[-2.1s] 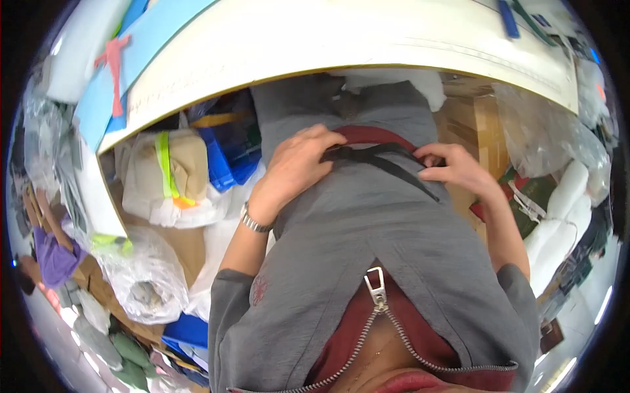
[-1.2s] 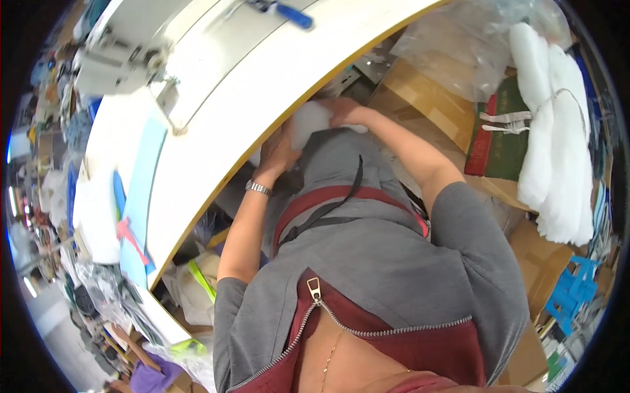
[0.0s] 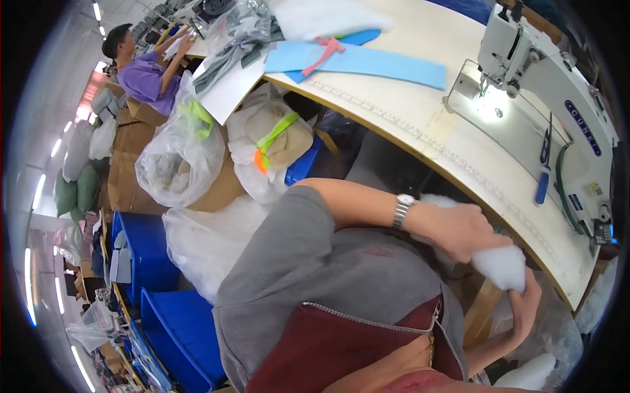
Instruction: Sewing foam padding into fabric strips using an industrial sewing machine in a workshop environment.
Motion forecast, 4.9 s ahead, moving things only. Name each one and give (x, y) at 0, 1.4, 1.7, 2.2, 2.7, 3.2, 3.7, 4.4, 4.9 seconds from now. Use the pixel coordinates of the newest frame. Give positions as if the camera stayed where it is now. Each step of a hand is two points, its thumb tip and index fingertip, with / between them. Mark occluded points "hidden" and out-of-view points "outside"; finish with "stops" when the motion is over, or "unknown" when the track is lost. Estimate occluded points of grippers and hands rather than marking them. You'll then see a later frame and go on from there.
white foam padding strip: (498, 263) (527, 299) (513, 299) (517, 297) (514, 295) (509, 294) (513, 274) (513, 285) (477, 295)
thin white foam padding strip: hidden hidden hidden hidden hidden hidden (502, 308) (513, 309) (499, 320)
left hand: (470, 253)/(503, 242) (486, 285)/(505, 268) (478, 278)/(492, 274) (496, 277)/(494, 276) (498, 271)/(496, 269) (495, 249)/(494, 250) (504, 256)/(505, 255) (492, 266)/(489, 269) (481, 293)/(477, 293)
right hand: (514, 292)/(518, 268) (529, 315)/(536, 307) (507, 314)/(519, 302) (497, 299)/(496, 303) (490, 302)/(485, 303) (484, 308)/(480, 308) (493, 313)/(501, 315) (494, 315)/(507, 319) (497, 280)/(499, 275)

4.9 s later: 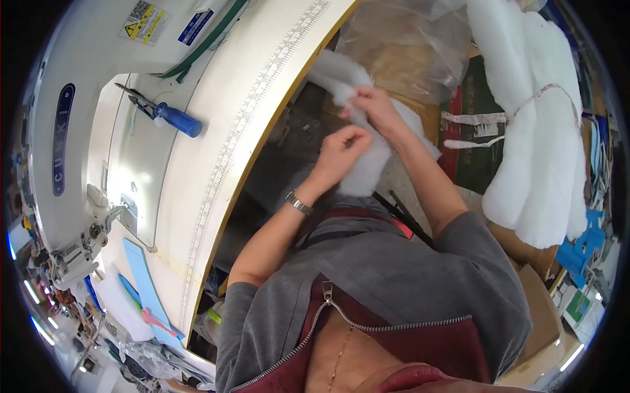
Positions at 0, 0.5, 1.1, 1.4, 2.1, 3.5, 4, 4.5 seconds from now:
white foam padding strip: (364, 157) (341, 129) (293, 144) (309, 132) (322, 119) (303, 133) (290, 185) (324, 135)
thin white foam padding strip: (406, 120) (386, 162) (437, 59) (410, 63) (355, 108) stops
thin white foam padding strip: hidden hidden hidden hidden hidden (368, 116) (428, 30) (379, 72)
left hand: (365, 139)/(365, 140) (342, 115)/(341, 114) (283, 159)/(283, 148) (297, 134)/(305, 133) (304, 111)/(324, 106) (275, 148)/(287, 139) (261, 175)/(264, 166) (306, 126)/(312, 116)
right hand: (350, 103)/(343, 100) (360, 121)/(350, 116) (457, 56)/(464, 42) (402, 71)/(409, 55) (352, 108)/(354, 101) (392, 78)/(382, 76) (406, 40)/(410, 32) (354, 96)/(359, 83)

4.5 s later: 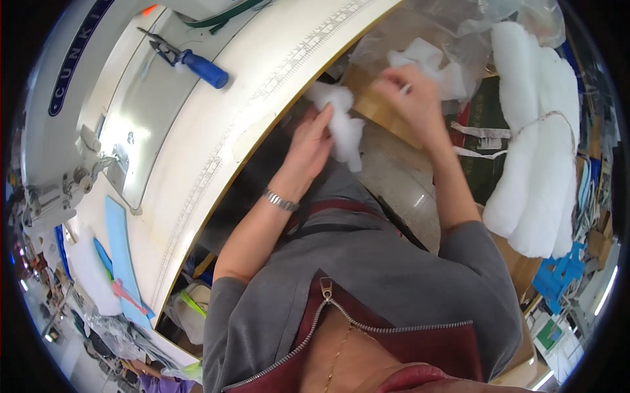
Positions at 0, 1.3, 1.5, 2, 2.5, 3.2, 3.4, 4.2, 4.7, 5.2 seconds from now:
white foam padding strip: (341, 120) (316, 144) (328, 129) (344, 108) (301, 148) (347, 115) (344, 108) (349, 105) (404, 102) (394, 110)
thin white foam padding strip: hidden hidden hidden hidden (488, 76) (452, 88) stops
left hand: (326, 106)/(331, 99) (294, 123)/(297, 114) (313, 113)/(317, 108) (324, 98)/(331, 95) (269, 133)/(271, 125) (339, 110)/(340, 109) (328, 111)/(329, 109) (338, 117)/(334, 113) (352, 133)/(340, 104) (363, 139)/(360, 110)
right hand: (380, 87)/(385, 77) (433, 62)/(436, 60) (433, 54)/(437, 54) (379, 90)/(373, 90) (536, 73)/(539, 66) (369, 100)/(366, 92) (361, 101)/(357, 99) (373, 91)/(366, 90) (415, 75)/(411, 61) (412, 76)/(393, 62)

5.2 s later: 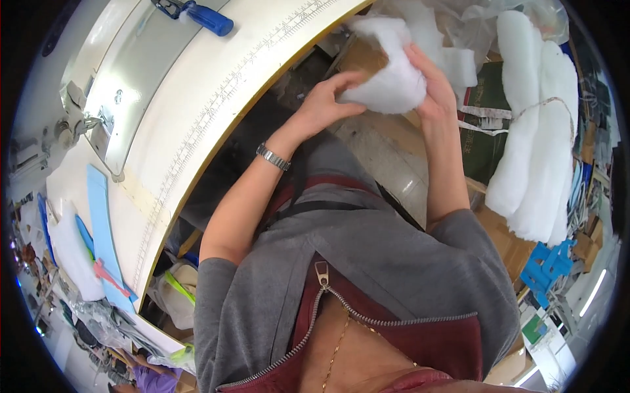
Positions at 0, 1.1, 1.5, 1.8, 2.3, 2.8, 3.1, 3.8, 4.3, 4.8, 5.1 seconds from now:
white foam padding strip: (396, 81) (340, 93) (338, 94) (334, 94) (346, 122) (332, 91) (342, 112) (465, 33) (434, 76) (440, 90) (440, 90)
left hand: (363, 107)/(360, 79) (343, 115)/(341, 106) (335, 111)/(333, 104) (330, 109)/(326, 102) (312, 90)/(333, 88) (339, 102)/(338, 85) (323, 94)/(324, 77) (314, 96)/(324, 85) (278, 116)/(286, 108) (271, 119)/(279, 110) (281, 123)/(291, 114)
right hand: (416, 48)/(396, 34) (356, 111)/(352, 98) (364, 114)/(357, 103) (374, 110)/(364, 106) (369, 156)/(361, 150) (361, 124)/(357, 101) (371, 136)/(371, 137) (489, 45)/(489, 36) (442, 55)/(446, 57) (455, 58)/(464, 56) (475, 55)/(480, 52)

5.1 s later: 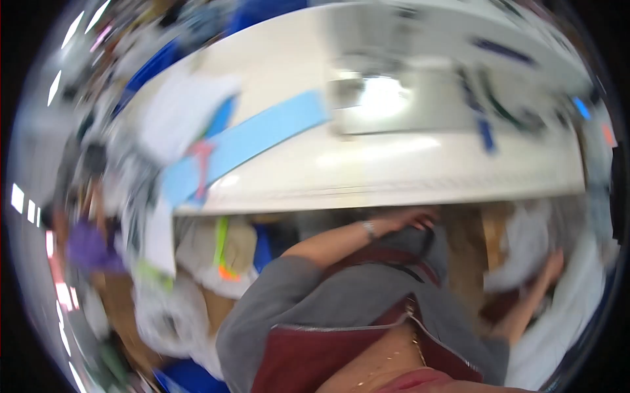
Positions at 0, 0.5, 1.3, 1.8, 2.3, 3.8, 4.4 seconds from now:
stack of white foam padding strips: hidden hidden hidden (562, 344) (569, 339) (557, 323) (564, 290)
left hand: (425, 209)/(430, 207) (415, 201)/(423, 204) (356, 183)/(359, 186) (354, 184)/(356, 180) (358, 188)/(362, 184) (477, 254)/(490, 235) (550, 278)/(555, 263)
right hand: (550, 240)/(554, 239) (562, 227)/(562, 233) (552, 332)/(560, 332) (566, 354)/(573, 343) unknown

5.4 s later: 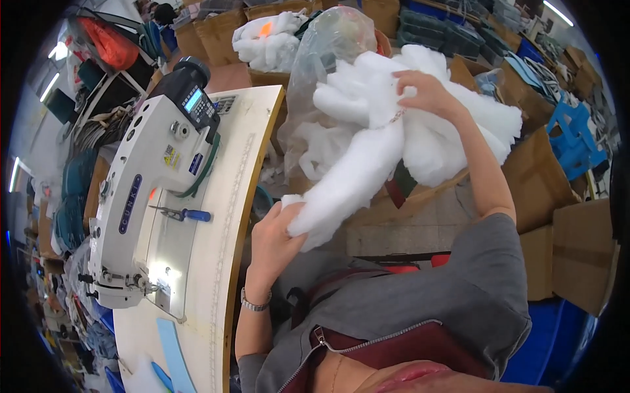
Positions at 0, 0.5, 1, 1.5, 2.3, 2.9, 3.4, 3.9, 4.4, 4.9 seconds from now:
stack of white foam padding strips: (354, 177) (361, 188) (373, 175) (342, 187) (256, 266) (257, 212) (232, 221) (232, 229) (224, 253) (292, 261)
thin white foam padding strip: hidden hidden hidden hidden hidden hidden hidden hidden (314, 185) (342, 174)
left hand: (302, 230)/(304, 208) (319, 239)/(323, 214) (339, 243)/(346, 227) (295, 236)/(292, 217) (246, 280)/(244, 267) (261, 268)/(222, 238) (262, 235)/(251, 222) (255, 235)/(245, 225) (251, 264)/(243, 253) (282, 287)/(271, 278)
right hand: (403, 108)/(400, 95) (382, 142)/(374, 129) (388, 118)/(373, 98) (410, 122)/(388, 103) (395, 99)/(386, 71) (271, 212)/(258, 200) (272, 226)/(267, 216) (272, 216)/(270, 214) (311, 154)/(307, 157) (350, 96)/(353, 88)

